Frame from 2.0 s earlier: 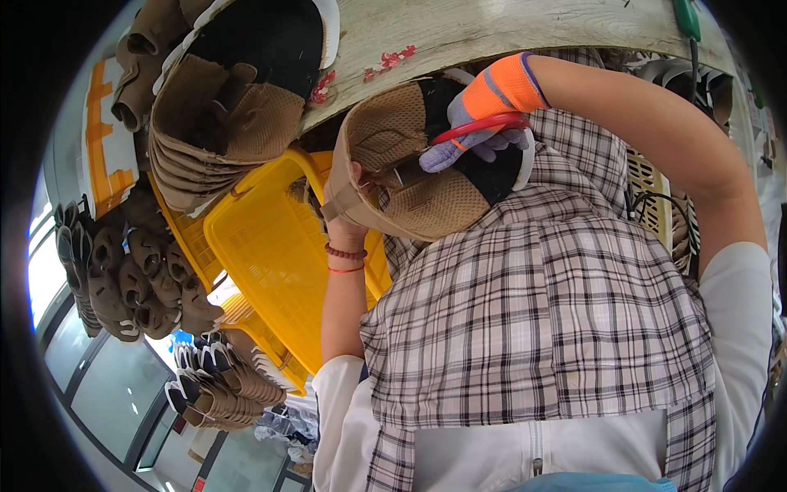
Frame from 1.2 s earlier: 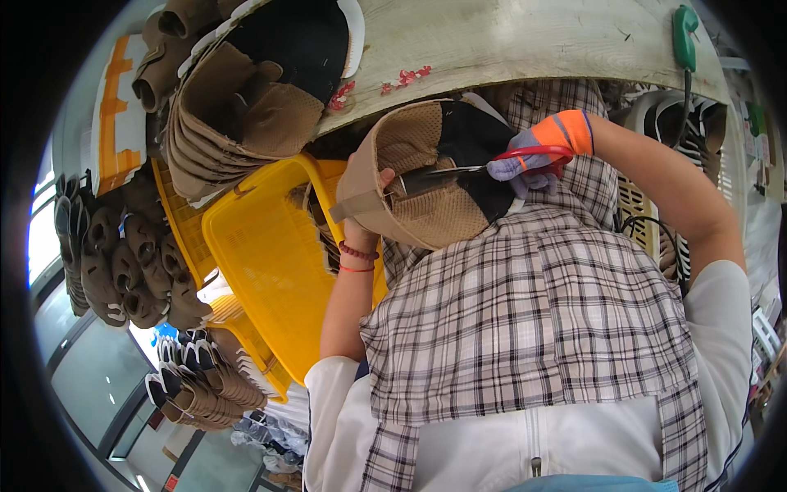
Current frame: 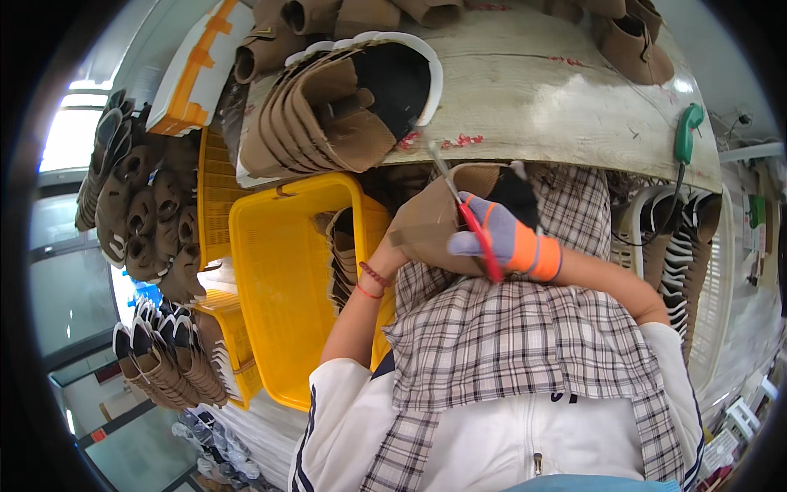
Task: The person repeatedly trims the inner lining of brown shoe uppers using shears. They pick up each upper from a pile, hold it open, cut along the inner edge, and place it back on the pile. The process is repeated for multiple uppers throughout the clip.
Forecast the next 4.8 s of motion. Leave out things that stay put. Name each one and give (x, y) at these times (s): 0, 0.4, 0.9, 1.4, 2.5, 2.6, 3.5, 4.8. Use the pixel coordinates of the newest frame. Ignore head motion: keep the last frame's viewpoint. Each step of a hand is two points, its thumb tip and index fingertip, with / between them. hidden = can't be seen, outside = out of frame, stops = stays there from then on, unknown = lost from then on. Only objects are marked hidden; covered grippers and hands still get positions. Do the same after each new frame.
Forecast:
red-handled shears: (461, 207) (546, 140) (477, 89) (454, 119) (487, 121) (506, 119) (535, 214) (541, 204)
brown shoe upper: (453, 219) (477, 161) (462, 88) (439, 106) (393, 120) stops
brown shoe upper: hidden (268, 36) (268, 36) (268, 36) (262, 46) (226, 46) (477, 225) (476, 220)
left hand: (430, 237)/(430, 213) (388, 200)/(402, 191) (398, 155)/(382, 116) (266, 122)/(261, 105) (248, 59)/(241, 57) (202, 63)/(199, 58) (399, 232)/(422, 222) (430, 211)/(429, 198)
right hand: (450, 242)/(451, 215) (480, 167)/(493, 130) (439, 99)/(455, 85) (417, 122)/(428, 98) (489, 130)/(459, 136) (516, 129)/(475, 147) (553, 223)/(555, 199) (551, 216)/(556, 196)

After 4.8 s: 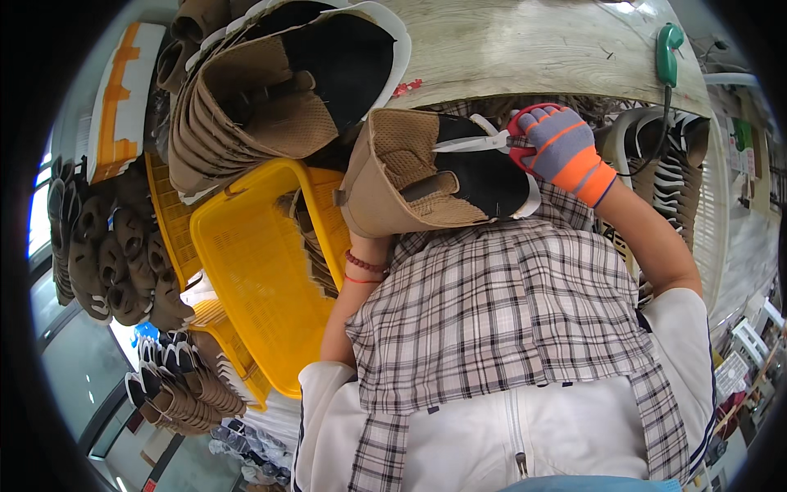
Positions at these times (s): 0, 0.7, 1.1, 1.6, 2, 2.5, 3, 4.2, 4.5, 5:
red-handled shears: (502, 141) (467, 148) (471, 145) (477, 201) (463, 201) (440, 190) (450, 166) (456, 184) (448, 191) (440, 195)
brown shoe upper: (428, 172) (413, 172) (414, 172) (403, 187) stops
left hand: (376, 173)/(374, 158) (355, 171)/(364, 154) (354, 170)/(351, 149) (372, 227)/(369, 209) (377, 232)/(368, 214) (374, 231)/(371, 218) (373, 230)/(370, 216) (377, 230)/(379, 212) stops
right hand: (515, 153)/(517, 129) (488, 151)/(490, 126) (491, 146)/(493, 119) (497, 211)/(495, 181) (488, 204)/(486, 180) (468, 186)/(460, 163) (466, 189)/(473, 150) (469, 205)/(480, 170) (465, 210)/(477, 173) (456, 219)/(469, 175)

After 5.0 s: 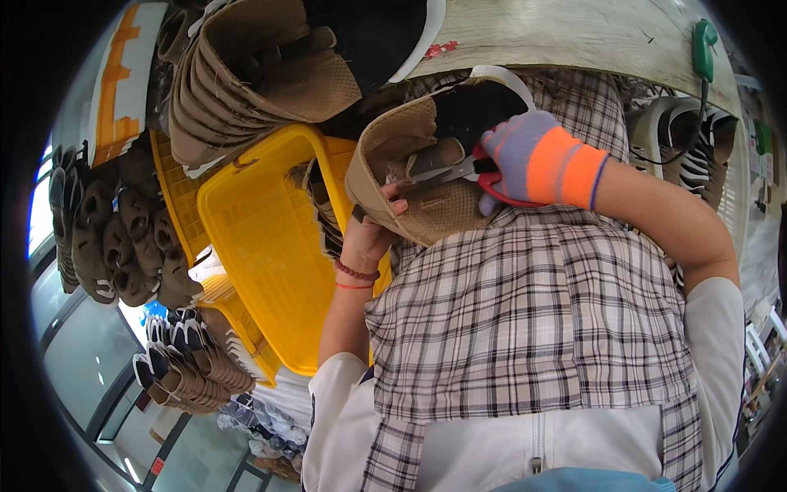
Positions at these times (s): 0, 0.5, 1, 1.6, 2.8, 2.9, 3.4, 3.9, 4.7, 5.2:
red-handled shears: (470, 169) (464, 170) (462, 174) (489, 142) (482, 162) (507, 162) (479, 123) outside (420, 32) (585, 68)
brown shoe upper: (430, 157) (431, 157) (434, 157) (433, 158) (429, 156) (434, 155) (434, 167) (330, 40) (360, 20) (366, 33)
left hand: (402, 203)/(401, 185) (402, 203)/(401, 185) (401, 203)/(396, 187) (373, 168)/(371, 149) (376, 161)/(375, 146) (382, 179)/(380, 166) (375, 125)/(398, 109) (207, 52)/(203, 39) (191, 40)/(182, 42) (65, 286)/(58, 253)
right hand: (487, 196)/(502, 150) (487, 192)/(500, 152) (484, 190)/(496, 165) (495, 158)/(534, 173) (483, 193)/(516, 164) (508, 185)/(532, 168) (443, 196)/(426, 143) (298, 46)/(298, 12) (417, 51)/(393, 47) (588, 105)/(539, 60)

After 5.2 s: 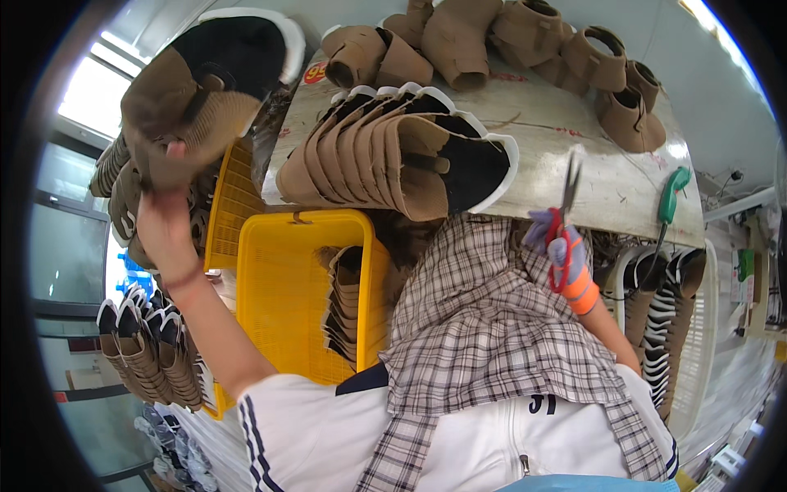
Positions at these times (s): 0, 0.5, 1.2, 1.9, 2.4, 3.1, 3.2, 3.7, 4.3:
red-handled shears: (562, 221) (535, 244) (533, 246) (508, 268) (513, 269) (509, 282) (507, 287) (509, 295) (504, 286)
brown shoe upper: (207, 96) (476, 262) (471, 271) (465, 270) (466, 272) (458, 264) stops
left hand: (158, 171)/(166, 145) (400, 261)/(420, 258) (431, 245)/(438, 234) (432, 261)/(433, 247) (435, 265)/(433, 249) (418, 277)/(423, 266) (419, 283)/(424, 270) (422, 291)/(419, 274) (426, 293)/(423, 280)
right hand: (556, 242)/(539, 215) (545, 256)/(552, 239) (521, 250)/(525, 245) (522, 275)/(527, 258) (528, 279)/(533, 261) (519, 295)/(527, 276) (519, 299)/(526, 279) (526, 304)/(531, 288) (517, 293)/(523, 274)

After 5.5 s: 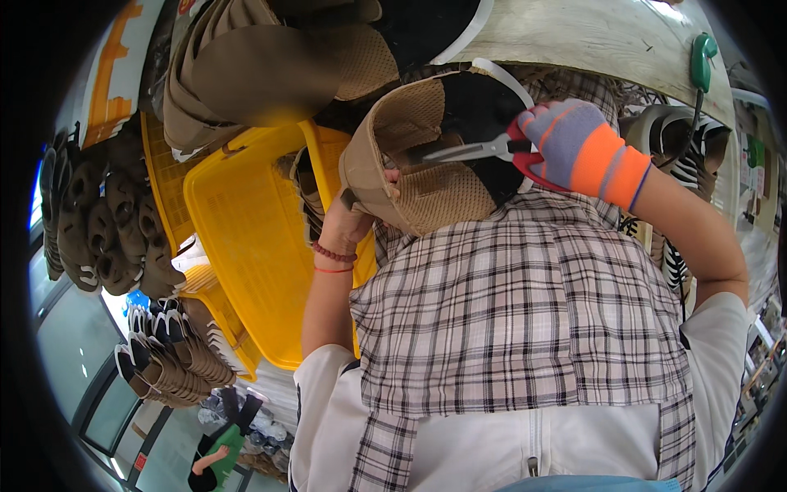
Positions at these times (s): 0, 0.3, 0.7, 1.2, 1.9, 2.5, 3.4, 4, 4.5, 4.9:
red-handled shears: (504, 146) (454, 159) (488, 133) (488, 150) (464, 161) (482, 162) (455, 131) (458, 144) (457, 144) (510, 143)
left hand: (387, 190)/(391, 175) (384, 192)/(387, 175) (386, 191)/(391, 176) (393, 193)/(394, 174) (393, 193)/(391, 175) (393, 190)/(396, 174) (351, 133)/(370, 127) (348, 133)/(365, 129) (340, 134)/(359, 132) (386, 161)/(389, 149)
right hand: (525, 160)/(527, 131) (490, 158)/(484, 132) (508, 152)/(517, 118) (513, 163)/(517, 135) (477, 185)/(498, 152) (498, 180)/(523, 163) (451, 149)/(502, 158) (480, 162)/(502, 166) (449, 176)/(496, 155) (500, 179)/(514, 162)

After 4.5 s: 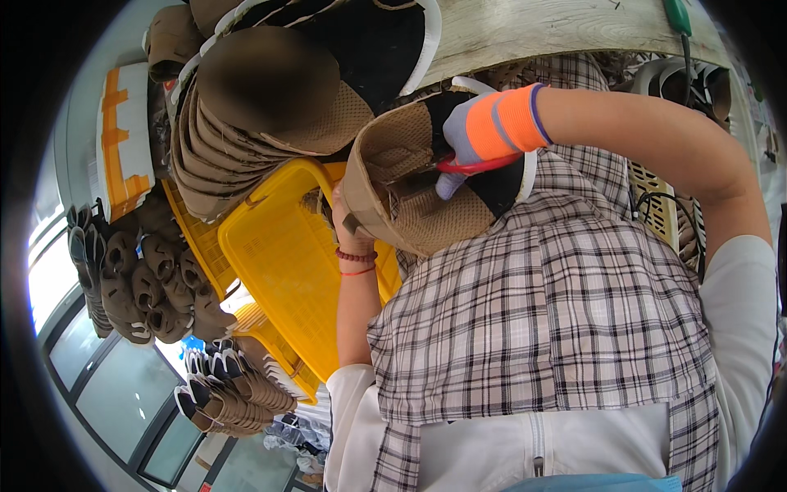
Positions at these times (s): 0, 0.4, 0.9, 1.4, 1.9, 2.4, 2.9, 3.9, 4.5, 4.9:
red-handled shears: (445, 166) (496, 152) (486, 55) (288, 3) (401, 46) (493, 42) (481, 53) (482, 148) (497, 132) (490, 132)
brown shoe upper: (428, 172) (428, 169) (387, 110) (307, 59) (340, 49) (355, 41) stops
brown shoe upper: hidden hidden (171, 41) (171, 41) (170, 62) (197, 32) (117, 95) (446, 191) (429, 182) (426, 183)
left hand: (343, 176)/(360, 171) (391, 192)/(392, 180) (213, 148)/(218, 109) (231, 90)/(221, 73) (201, 53)/(204, 62) (190, 46)/(174, 58) (134, 100)/(119, 108) (386, 207)/(389, 191) (373, 183)/(375, 161) (375, 180)/(381, 160)
right hand: (442, 201)/(488, 166) (492, 192)/(506, 169) (415, 113)/(397, 65) (277, 67)/(257, 48) (393, 55)/(368, 64) (475, 51)/(458, 56) (465, 70)/(448, 72) (486, 165)/(489, 146) (513, 136)/(510, 106) (510, 132)/(504, 110)

